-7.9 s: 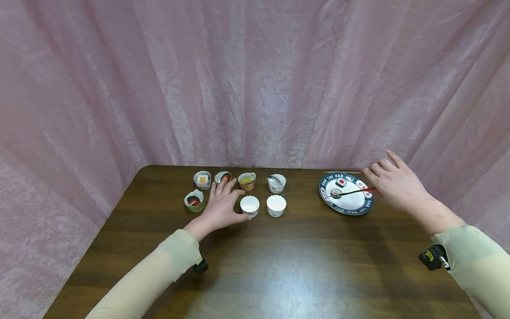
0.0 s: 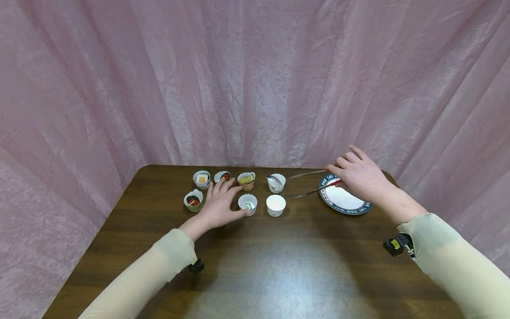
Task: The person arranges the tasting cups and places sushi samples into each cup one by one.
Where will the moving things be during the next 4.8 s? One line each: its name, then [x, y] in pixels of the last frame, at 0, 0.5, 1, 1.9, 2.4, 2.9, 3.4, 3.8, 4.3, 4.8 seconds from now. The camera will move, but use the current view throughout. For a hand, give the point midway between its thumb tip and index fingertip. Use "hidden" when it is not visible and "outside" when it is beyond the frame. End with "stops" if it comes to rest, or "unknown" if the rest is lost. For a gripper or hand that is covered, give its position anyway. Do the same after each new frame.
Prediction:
metal tongs with red handles: [320, 180] [336, 181] [351, 182] [369, 181] [369, 183] [364, 183] stops
right hand: [329, 177] [345, 178] [359, 180] [378, 181] [377, 186] [372, 186] [373, 188] stops

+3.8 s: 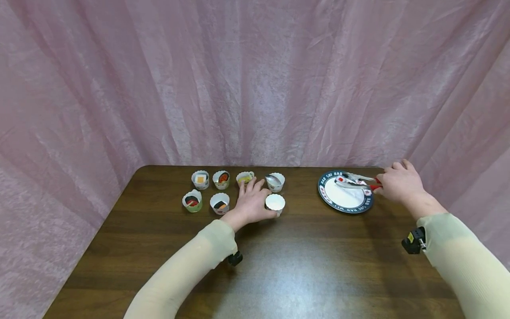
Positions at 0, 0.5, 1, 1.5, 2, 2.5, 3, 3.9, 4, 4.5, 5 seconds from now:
metal tongs with red handles: [363, 183] [364, 184] [363, 183] [360, 180] [356, 181] [338, 182] [314, 188] [306, 194] stops
sushi roll with red center: [340, 180] [341, 180] [340, 180] [336, 177] [330, 179] [312, 181] [288, 189] [280, 199] [280, 199] [275, 205] [275, 205]
right hand: [374, 189] [373, 190] [373, 189] [371, 182] [368, 183] [353, 183] [330, 185] [319, 191] [319, 191] [318, 191] [323, 190]

